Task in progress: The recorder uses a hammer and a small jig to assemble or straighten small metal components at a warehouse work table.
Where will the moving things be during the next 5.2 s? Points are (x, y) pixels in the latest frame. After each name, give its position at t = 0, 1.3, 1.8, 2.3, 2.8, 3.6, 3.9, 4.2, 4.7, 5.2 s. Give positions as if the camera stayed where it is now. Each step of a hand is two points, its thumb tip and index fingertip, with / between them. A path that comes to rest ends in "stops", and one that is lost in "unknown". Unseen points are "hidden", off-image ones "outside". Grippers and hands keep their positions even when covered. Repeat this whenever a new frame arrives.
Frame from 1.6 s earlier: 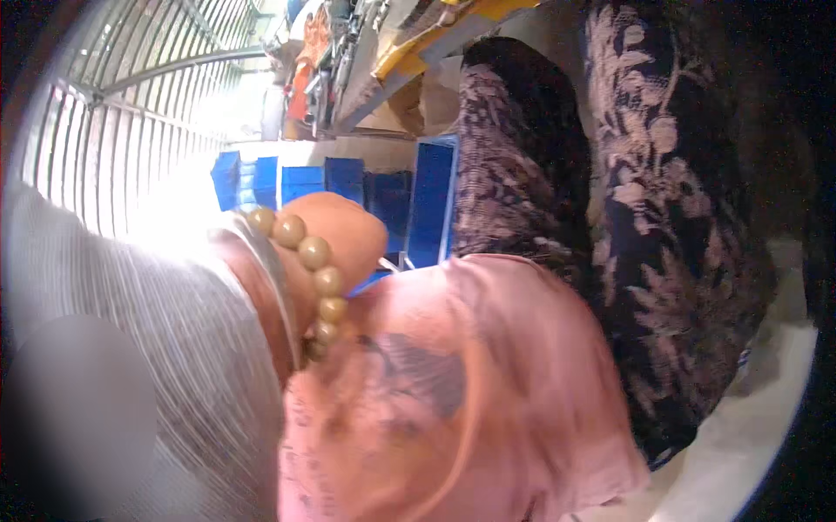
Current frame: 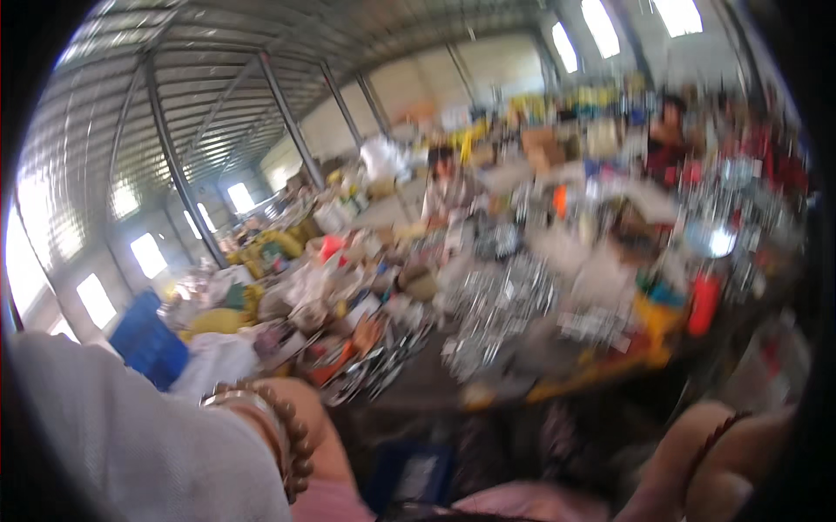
short silver metal tube: hidden hidden hidden hidden hidden hidden (475, 368) (489, 378) (505, 384) (506, 386)
thin metal rod: hidden hidden hidden hidden hidden hidden (542, 358) (521, 378) stops

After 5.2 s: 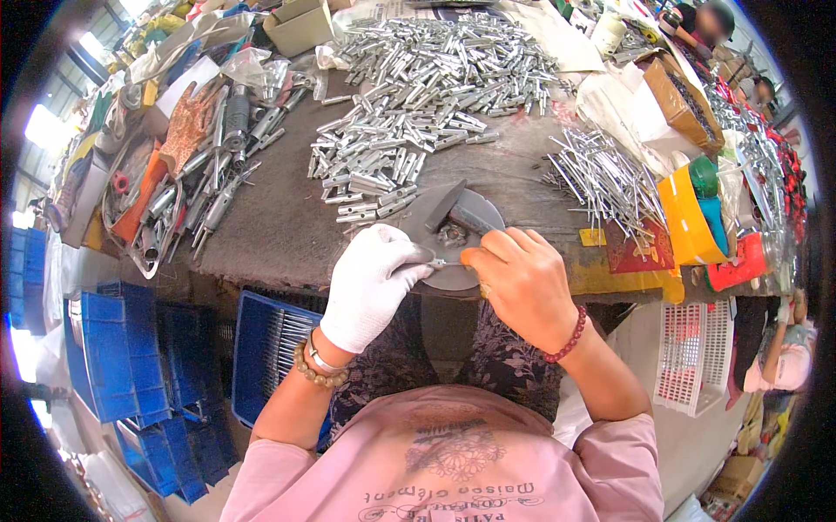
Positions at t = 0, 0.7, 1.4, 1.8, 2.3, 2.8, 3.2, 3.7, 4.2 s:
dark hammer: (478, 224) (478, 224) (478, 224) (478, 224) (478, 224) (478, 224) (488, 245) (496, 242) (499, 243)
thin metal rod: (458, 265) (470, 262) (474, 261) (472, 262) (469, 264) (466, 266) (475, 267) (476, 266) (465, 269)
right hand: (480, 270)/(471, 262) (544, 176)/(544, 163) (561, 185)/(563, 171) (466, 270)/(456, 251) (461, 266)/(451, 250) (492, 254)/(481, 215) (521, 286)/(504, 240) (527, 276)/(505, 238) (490, 296)/(490, 280)

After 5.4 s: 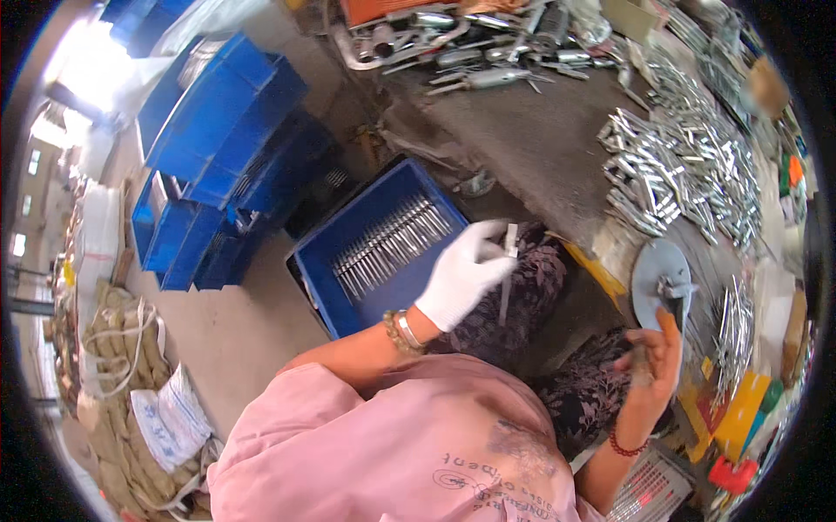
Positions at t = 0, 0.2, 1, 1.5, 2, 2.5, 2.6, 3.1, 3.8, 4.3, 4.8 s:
short silver metal tube: (511, 240) (394, 250) hidden hidden hidden hidden hidden hidden hidden hidden hidden
thin metal rod: (506, 290) (406, 276) hidden hidden hidden hidden hidden hidden hidden hidden hidden
short silver metal tube: hidden hidden hidden hidden (610, 204) (628, 270) (629, 272) (628, 284) stops
thin metal rod: hidden hidden hidden hidden hidden (706, 330) (681, 321) (648, 309) (643, 304) (648, 316) (649, 317)
left hand: (510, 261)/(499, 224) (399, 252)/(390, 241) (356, 215)/(352, 215) (615, 208)/(622, 193) (604, 212)/(611, 200) (626, 276)/(631, 267) (624, 279)/(631, 270) (621, 289)/(631, 279) (621, 293)/(629, 283) stops
right hand: (637, 346)/(656, 310) (652, 337)/(665, 305) (633, 339)/(647, 309) (612, 371)/(624, 347) (705, 346)/(711, 337) (704, 333)/(714, 331) (681, 326)/(694, 321) (653, 335)/(658, 325) (651, 328)/(651, 315) (689, 279)/(690, 269) (681, 262)/(679, 254)

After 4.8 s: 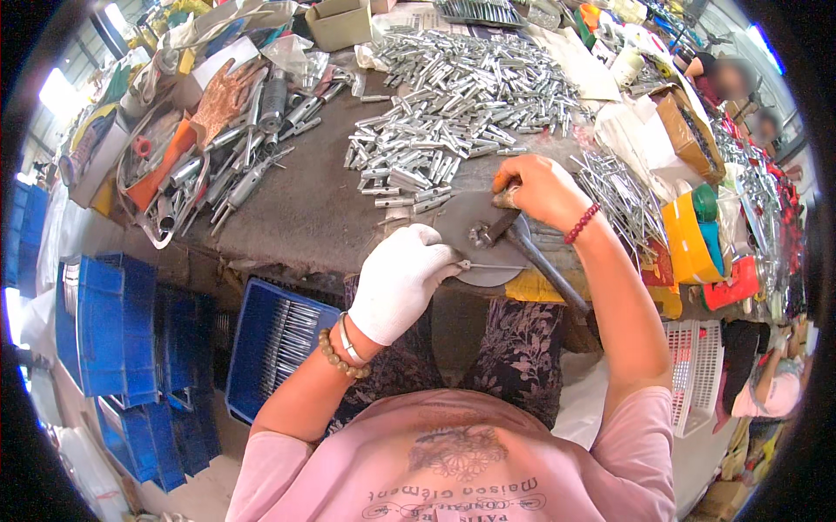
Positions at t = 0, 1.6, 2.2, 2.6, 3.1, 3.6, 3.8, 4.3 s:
dark hammer: (536, 257) (536, 257) (530, 249) (523, 258) (499, 270) (529, 239) stops
left hand: (452, 272)/(449, 262) (450, 273)/(445, 269) (451, 269)/(454, 256) (448, 269)/(453, 256) (447, 269)/(451, 256) (444, 268)/(466, 247) stops
right hand: (505, 194)/(501, 189) (465, 270)/(457, 247) (540, 269)/(536, 232) (540, 294)/(528, 251) (524, 294)/(507, 254) (539, 266)/(528, 233) (529, 278)/(519, 267) (525, 276)/(514, 267)

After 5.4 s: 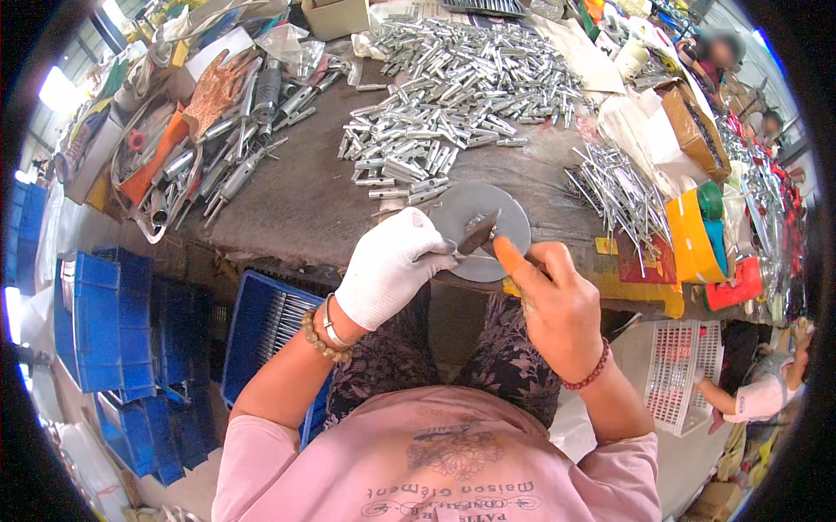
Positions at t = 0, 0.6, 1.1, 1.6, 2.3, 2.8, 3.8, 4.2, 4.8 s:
dark hammer: (500, 248) (526, 244) (534, 234) (526, 229) (506, 252) (519, 233) stops
short silver metal tube: (448, 253) (448, 252) (450, 256) (451, 255) (449, 255) (449, 259) (288, 325) hidden hidden
thin metal rod: (483, 257) (491, 256) (485, 266) (492, 256) (484, 257) (477, 287) hidden hidden hidden
left hand: (447, 267)/(443, 254) (442, 266)/(452, 248) (435, 267)/(460, 247) (436, 264)/(455, 249) (441, 270)/(439, 253) (439, 261)/(446, 242) (297, 336)/(279, 324) (276, 360)/(266, 358) (286, 247)/(280, 240)
right hand: (531, 284)/(507, 244) (538, 266)/(523, 224) (520, 281)/(513, 266) (550, 250)/(536, 220) (536, 285)/(513, 250) (493, 310)/(493, 288) (516, 274)/(513, 231) (519, 264)/(515, 227) (485, 300)/(479, 267)

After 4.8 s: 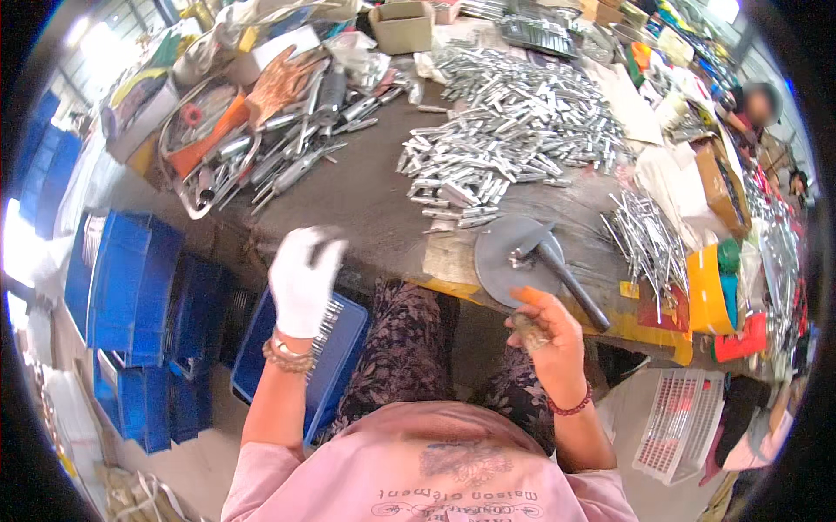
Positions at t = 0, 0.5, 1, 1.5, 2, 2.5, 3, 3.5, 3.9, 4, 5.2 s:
short silver metal tube: hidden (434, 213) (487, 273) (491, 277) (487, 273) (490, 277) (491, 272) (491, 273) (493, 275) (492, 276) (484, 277)
thin metal rod: hidden hidden hidden hidden hidden hidden (556, 274) (523, 285) stops
left hand: (333, 246)/(328, 238) (435, 221)/(432, 209) (479, 272)/(479, 259) (491, 287)/(490, 271) (484, 285)/(484, 265) (490, 287)/(492, 272) (487, 281)/(484, 269) (488, 282)/(490, 268) (485, 282)/(489, 269) (485, 283)/(489, 269) (475, 283)/(487, 271)
right hand: (516, 324)/(515, 292) (573, 326)/(577, 300) (617, 246)/(616, 222) (603, 253)/(602, 225) (610, 248)/(610, 216) (612, 242)/(614, 217) (557, 281)/(559, 270) (543, 300)/(539, 287) (542, 300)/(537, 288) (540, 300)/(536, 287) (614, 256)/(615, 244)

